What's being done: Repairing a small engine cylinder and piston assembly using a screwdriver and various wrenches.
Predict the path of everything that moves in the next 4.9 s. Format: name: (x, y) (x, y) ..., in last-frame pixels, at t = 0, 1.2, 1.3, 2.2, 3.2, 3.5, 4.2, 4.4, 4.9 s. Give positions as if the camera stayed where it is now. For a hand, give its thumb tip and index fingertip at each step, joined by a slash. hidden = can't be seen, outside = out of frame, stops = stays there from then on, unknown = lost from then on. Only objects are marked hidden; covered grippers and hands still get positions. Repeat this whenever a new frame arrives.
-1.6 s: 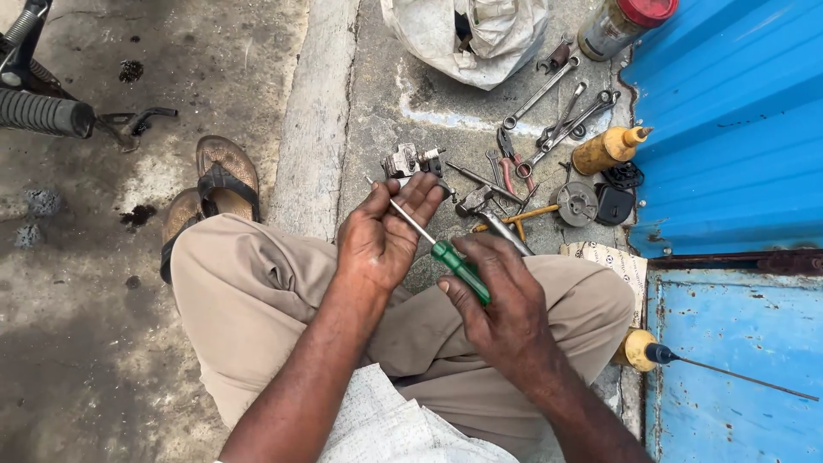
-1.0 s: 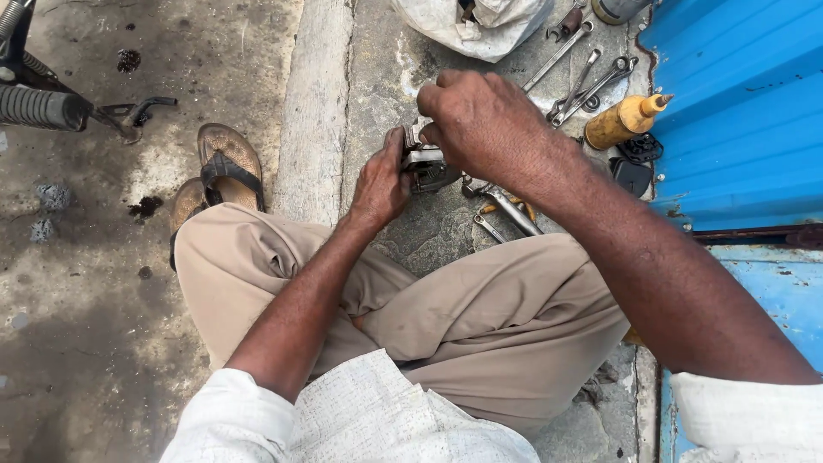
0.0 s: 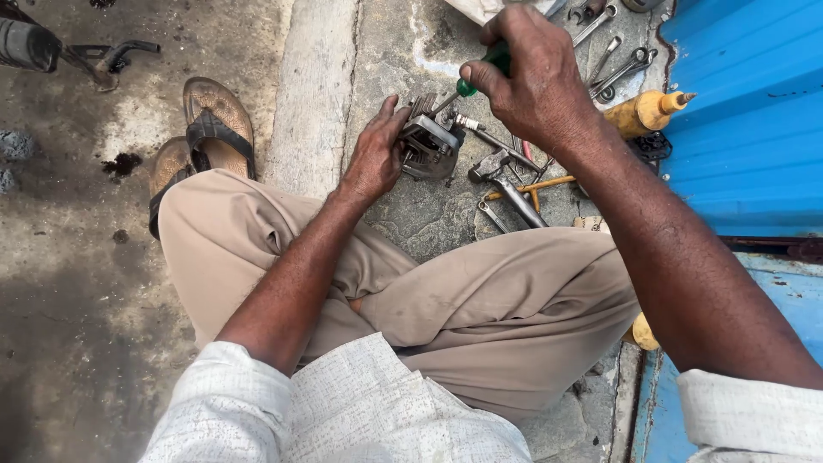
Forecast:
green-handled screwdriver: (464, 89) (444, 96) (446, 98) (426, 96) (439, 100) (441, 102) (441, 102) (419, 103) (446, 106)
left hand: (395, 139)/(407, 107) (397, 147)/(408, 108) (405, 149)/(406, 108) (405, 149)/(403, 134) (407, 153)/(406, 140) (408, 156)/(404, 141) (405, 157)/(407, 139) (404, 155)/(407, 139) (404, 156)/(404, 132)
right hand: (464, 69)/(490, 42) (443, 99)/(449, 64) (457, 89)/(474, 71) (443, 93)/(448, 86) (454, 79)/(471, 74) (455, 87)/(478, 82) (460, 89)/(474, 55) (443, 106)/(435, 100) (463, 95)/(481, 92)

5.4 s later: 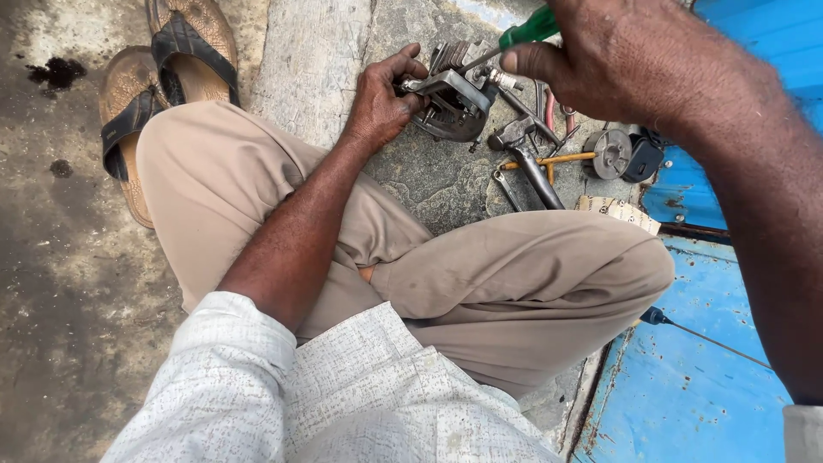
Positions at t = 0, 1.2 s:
green-handled screwdriver: (509, 41) (591, 69)
small finned engine cylinder assembly: (455, 98) (477, 76)
left hand: (422, 102)/(425, 76) (435, 92)/(450, 70)
right hand: (519, 62)/(530, 10) (650, 43)/(642, 51)

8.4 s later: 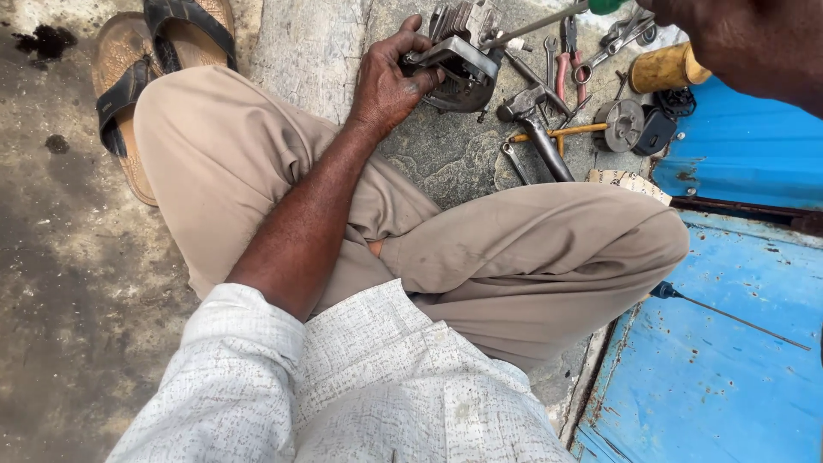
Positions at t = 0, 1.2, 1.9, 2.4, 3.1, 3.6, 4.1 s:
green-handled screwdriver: hidden (553, 42) (577, 53) (559, 67) (568, 50) (556, 40) (555, 18)
left hand: (436, 81)/(435, 54) (434, 78)/(431, 59) (437, 70)/(437, 48) (424, 75)/(432, 57) (433, 66)/(429, 52) (434, 61)/(429, 45) (428, 51)/(425, 46)

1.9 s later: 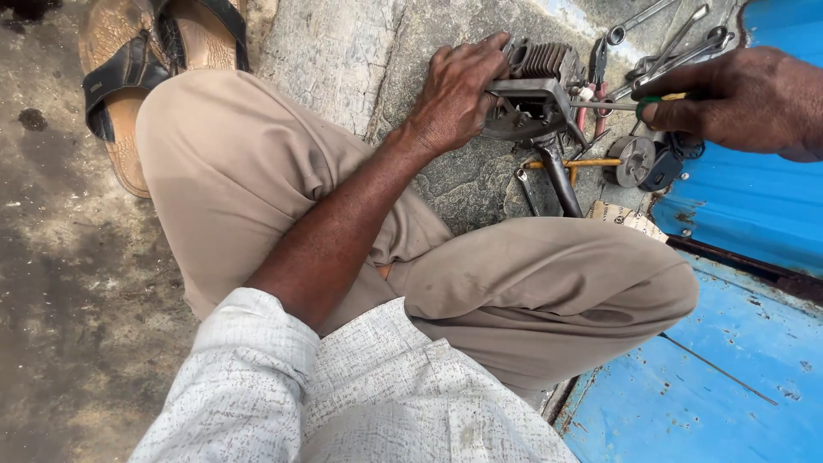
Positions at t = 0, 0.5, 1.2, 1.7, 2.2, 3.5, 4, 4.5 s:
green-handled screwdriver: (643, 108) (623, 119) (638, 105) (632, 95) (634, 73) stops
small finned engine cylinder assembly: (527, 94) (520, 90) (518, 97) (518, 93) (512, 86) stops
left hand: (494, 95)/(500, 75) (479, 98)/(493, 83) (493, 92)/(493, 78) (494, 87)/(493, 71) (487, 75)/(483, 68) (489, 74)/(487, 67) (487, 73)/(484, 59) (491, 76)/(487, 53)
right hand: (647, 117)/(653, 100) (642, 143)/(624, 108) (650, 107)/(659, 79) (660, 115)/(659, 80) (685, 88)/(680, 87) (687, 80)/(685, 80) unknown

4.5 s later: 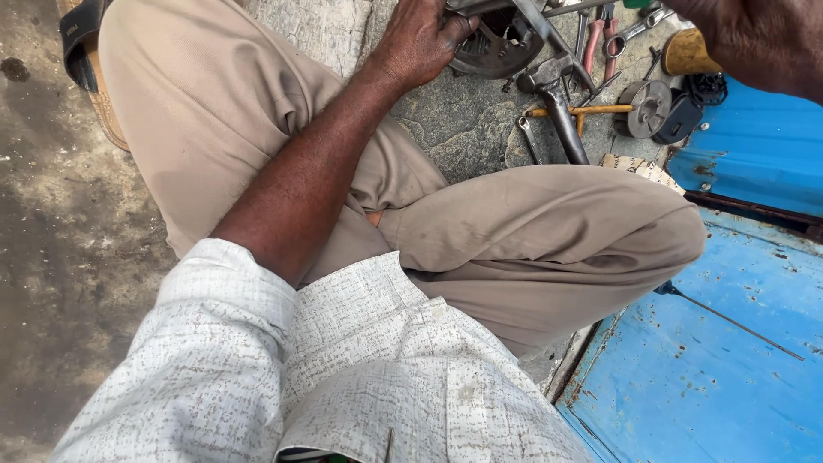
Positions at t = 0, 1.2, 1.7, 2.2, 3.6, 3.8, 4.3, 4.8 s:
green-handled screwdriver: (628, 3) (625, 1) (604, 103) (529, 173) (529, 172) (522, 182) (521, 150) (560, 141)
small finned engine cylinder assembly: (495, 31) (499, 31) (488, 70) (465, 76) (464, 62) (463, 62) (464, 60) (468, 47)
left hand: (471, 23)/outside (471, 30)/outside (475, 27)/(503, 3) (456, 40)/outside outside outside outside outside
right hand: (680, 8)/(669, 0) (667, 28)/(665, 10) (625, 134)/(621, 86) (539, 177)/(526, 181) (541, 197)/(564, 143) (544, 187)/(519, 183) (540, 177)/(528, 148) (568, 164)/(598, 113)

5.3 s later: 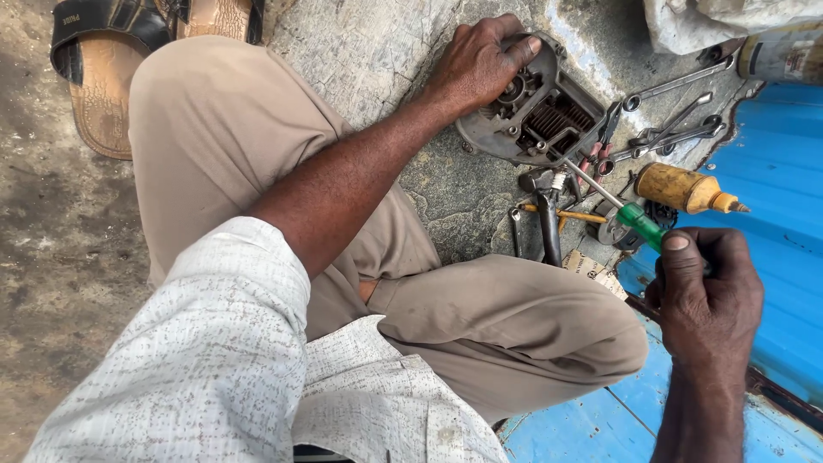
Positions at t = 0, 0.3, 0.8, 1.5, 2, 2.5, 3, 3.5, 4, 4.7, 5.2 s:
green-handled screwdriver: (626, 211) (625, 208) (632, 204) (639, 195) (631, 204) (635, 194) (627, 208) (636, 199) (630, 206) (646, 186) (645, 184)
small finned engine cylinder assembly: (534, 109) (536, 104) (534, 107) (536, 100) (535, 101) (540, 95) (535, 98) (542, 98) (543, 94) stops
right hand: (674, 235)/(677, 250) (640, 240)/(687, 222) (638, 244)/(695, 218) (667, 227)/(686, 225) (682, 228)/(663, 217) (659, 236)/(697, 219) (648, 249)/(655, 211) (654, 240)/(697, 204) (646, 234)/(646, 209) (714, 204)/(714, 193) (679, 226)/(661, 193)

